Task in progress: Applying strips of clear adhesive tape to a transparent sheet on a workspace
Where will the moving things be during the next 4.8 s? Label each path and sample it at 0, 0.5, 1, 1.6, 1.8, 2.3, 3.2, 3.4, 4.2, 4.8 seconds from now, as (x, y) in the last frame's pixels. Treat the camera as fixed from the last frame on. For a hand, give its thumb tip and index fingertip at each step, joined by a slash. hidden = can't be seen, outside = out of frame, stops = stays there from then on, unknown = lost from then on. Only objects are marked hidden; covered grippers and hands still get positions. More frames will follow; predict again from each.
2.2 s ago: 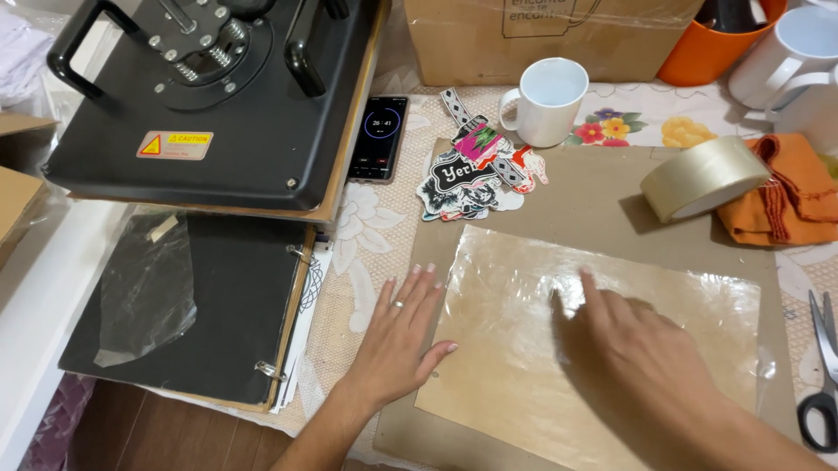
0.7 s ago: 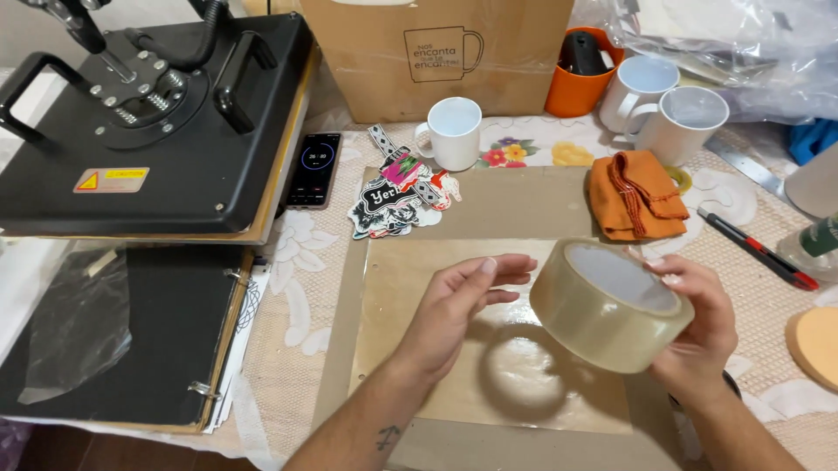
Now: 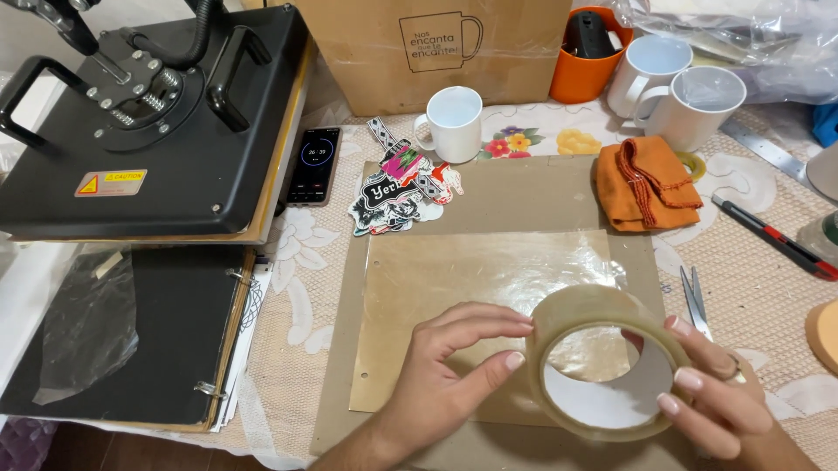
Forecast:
roll of clear adhesive tape: (608, 362) (593, 355) (590, 330) (576, 316) (574, 312) (553, 327) (593, 317) (608, 310) stops
left hand: (521, 354)/(530, 332) (516, 362)/(527, 318) (550, 398)/(516, 310) (542, 372)/(519, 336) (559, 385)/(538, 352) (553, 385)/(529, 269) (542, 331)/(539, 282) (558, 337)/(549, 293) (535, 308)/(540, 312) (551, 303)/(551, 286)
right hand: (650, 368)/(675, 390) (653, 387)/(661, 374) (595, 340)/(643, 359) (593, 366)/(622, 352) (587, 361)/(619, 346) (567, 369)/(602, 308) (560, 366)/(626, 321) (565, 353)/(614, 329) (574, 344)/(585, 316) (563, 353)/(572, 321)

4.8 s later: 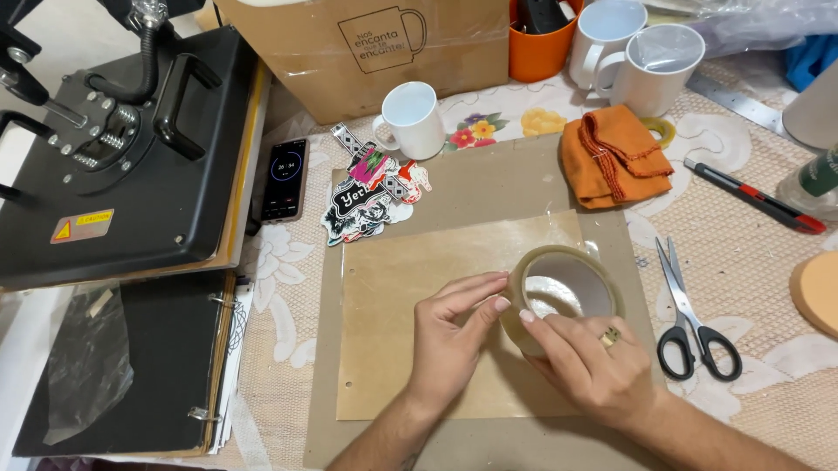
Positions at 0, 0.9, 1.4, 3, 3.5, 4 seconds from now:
roll of clear adhesive tape: (562, 298) (556, 293) (547, 289) hidden (701, 346) (754, 336)
left hand: (506, 299)/(508, 280) (490, 288)/(498, 291) (493, 280)/(487, 286) (290, 352)/(288, 350) (297, 354)/(294, 346) (321, 342)/(320, 339)
right hand: (525, 348)/(529, 315) (519, 329)/(521, 296) (519, 309)/(534, 267) unknown

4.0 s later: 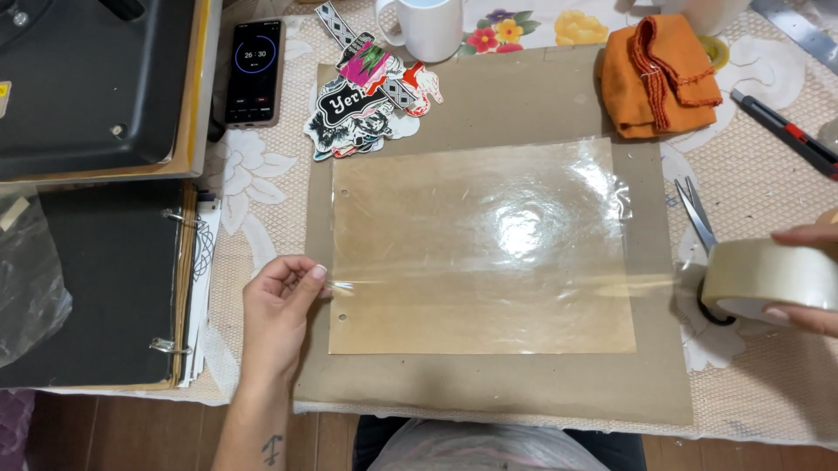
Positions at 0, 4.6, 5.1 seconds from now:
roll of clear adhesive tape: (773, 283) hidden (750, 278)
left hand: (320, 271)/(318, 268) (436, 334)/(385, 262) (433, 331)/(387, 259)

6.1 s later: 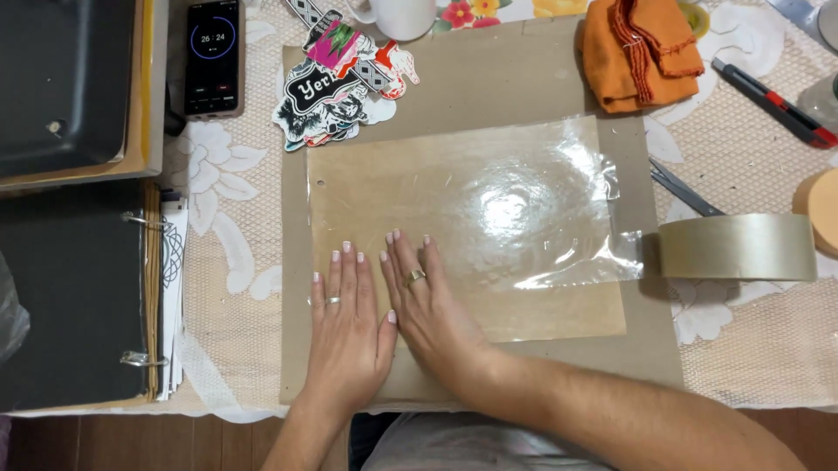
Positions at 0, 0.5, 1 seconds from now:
right hand: (399, 323)/(378, 257) (600, 326)/(560, 250) (708, 340)/(605, 274)

